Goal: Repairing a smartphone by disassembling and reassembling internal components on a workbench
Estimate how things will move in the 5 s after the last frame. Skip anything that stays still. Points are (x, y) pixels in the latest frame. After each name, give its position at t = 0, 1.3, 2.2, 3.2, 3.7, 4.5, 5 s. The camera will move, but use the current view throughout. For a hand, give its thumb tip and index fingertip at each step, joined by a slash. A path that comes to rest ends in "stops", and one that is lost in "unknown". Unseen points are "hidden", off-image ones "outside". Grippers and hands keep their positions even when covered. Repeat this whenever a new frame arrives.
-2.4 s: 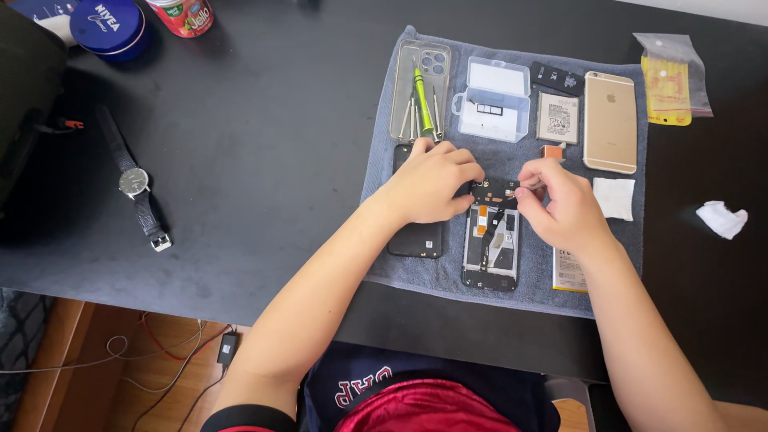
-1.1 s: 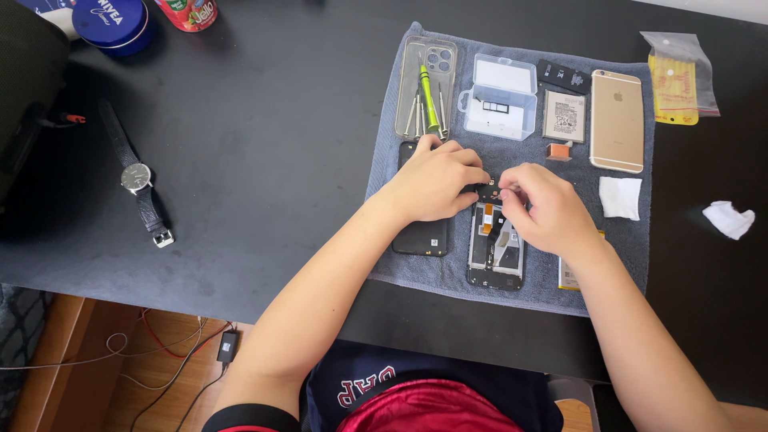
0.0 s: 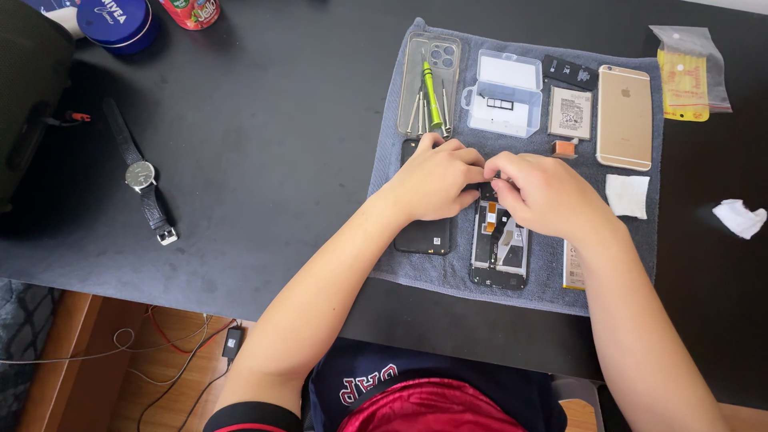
right hand: (499, 180)/(504, 187) (499, 183)/(486, 166) (498, 181)/(492, 175) (502, 189)/(493, 181) (501, 180)/(492, 173) stops

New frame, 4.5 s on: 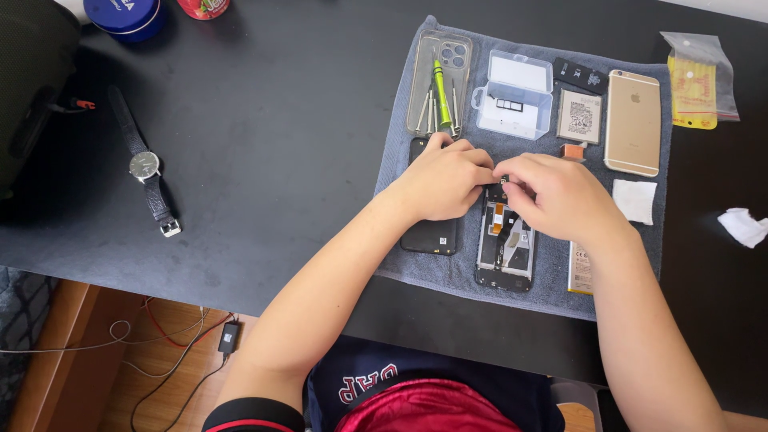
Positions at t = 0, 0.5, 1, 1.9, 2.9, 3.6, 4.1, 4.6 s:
black plastic motherboard cover: (496, 193) (496, 193) (496, 193) (527, 186) (546, 175) stops
left hand: (477, 189)/(485, 187) (477, 190)/(487, 186) (483, 189)/(501, 171) (494, 203)/(508, 161) (496, 176)/(505, 152) (494, 186)/(506, 157) (499, 187)/(513, 175) (498, 186)/(505, 178)
right hand: (511, 183)/(502, 178) (513, 184)/(502, 175) (565, 158)/(563, 155) (534, 197)/(533, 177) (538, 202)/(545, 165) stops

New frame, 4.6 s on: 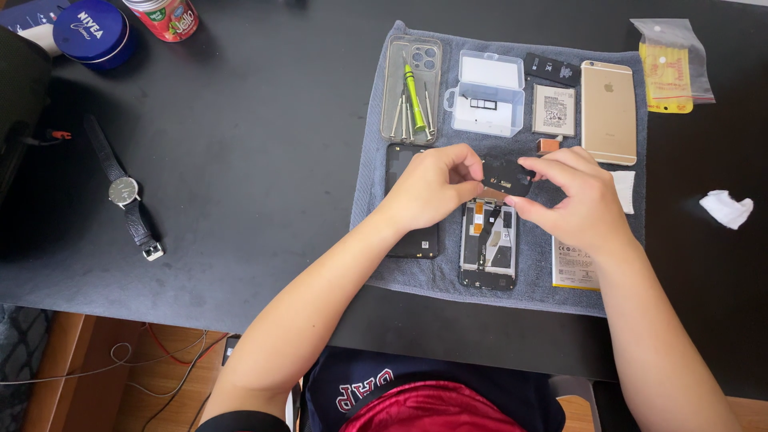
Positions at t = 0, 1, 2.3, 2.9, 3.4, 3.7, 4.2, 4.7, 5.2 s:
left hand: (475, 187)/(482, 179) (469, 188)/(470, 182) (475, 180)/(482, 175) (468, 187)/(469, 188) (463, 189)/(460, 187) (459, 189)/(456, 187) (448, 148)/(436, 145) (484, 95)/(488, 89) (464, 89)/(480, 92)
right hand: (515, 196)/(522, 164) (508, 197)/(516, 168) (513, 195)/(524, 164) (509, 194)/(519, 165) stops

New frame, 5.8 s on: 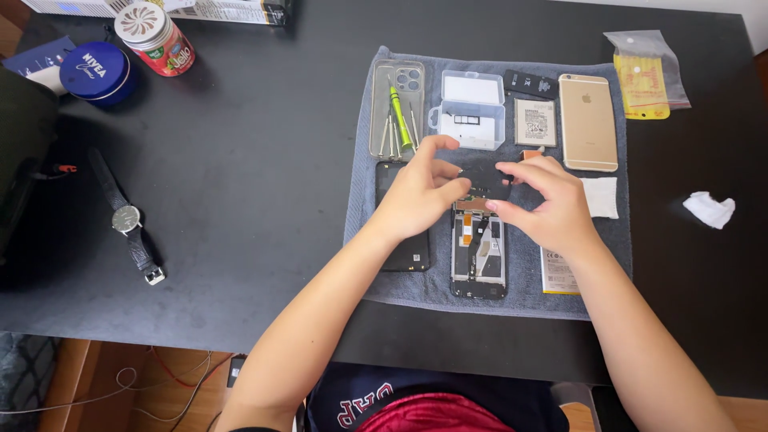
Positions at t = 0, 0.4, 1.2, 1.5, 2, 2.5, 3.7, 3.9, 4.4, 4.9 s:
black plastic motherboard cover: (484, 181) (483, 183) (477, 180) (479, 179) (446, 142) (439, 139) (474, 178) (497, 135) (471, 122) (470, 123)
left hand: (462, 184)/(453, 147) (473, 198)/(464, 179) (472, 197)/(463, 184) (473, 199)/(466, 180) (436, 164)/(432, 120) (432, 158)/(424, 115) (458, 197)/(460, 158) (449, 184)/(437, 153) (434, 177)/(426, 170) (433, 179)/(429, 171)
right hand: (491, 202)/(498, 168) (491, 202)/(497, 169) (487, 197)/(488, 200) (490, 194)/(492, 201) (513, 146)/(511, 145) (492, 116)/(490, 113) (489, 197)/(493, 166) (513, 160)/(519, 127) (490, 140)/(490, 110) (489, 138)/(489, 111)

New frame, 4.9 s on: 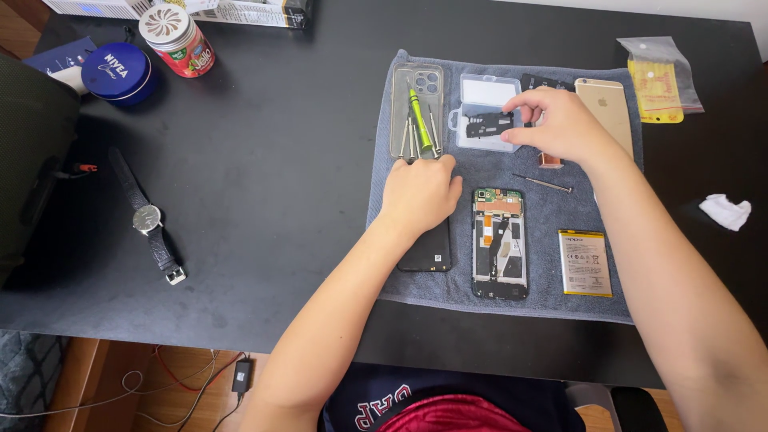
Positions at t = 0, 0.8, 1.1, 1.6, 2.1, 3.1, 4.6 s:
left hand: (453, 180)/(447, 173) (461, 210)/(453, 186) (449, 212)/(455, 186) (482, 213)/(478, 212) (478, 213)/(476, 217) (471, 223)/(476, 213) (471, 204)/(472, 206)
right hand: (508, 140)/(508, 114) (523, 216)/(515, 187) (522, 225)/(516, 196) (523, 246)/(516, 196) (522, 246)/(515, 199) (524, 246)/(515, 199) (512, 216)/(514, 218)

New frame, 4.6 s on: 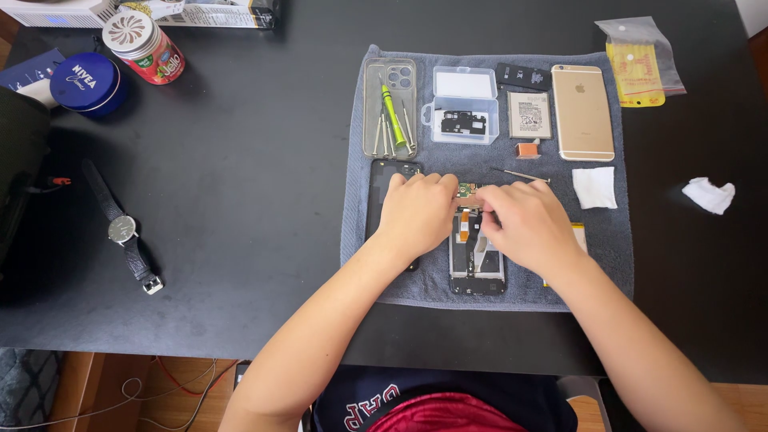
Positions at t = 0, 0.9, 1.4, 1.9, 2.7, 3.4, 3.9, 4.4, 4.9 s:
left hand: (447, 200)/(448, 202) (445, 199)/(446, 201) (445, 199)/(446, 202) (446, 201)/(448, 201) (439, 192)/(440, 188) (453, 203)/(452, 185) (443, 188)/(445, 192) stops
right hand: (489, 210)/(490, 213) (489, 214)/(489, 215) (490, 213)/(491, 213) (495, 214)/(492, 215) (509, 200)/(503, 195) (494, 214)/(492, 185) stops

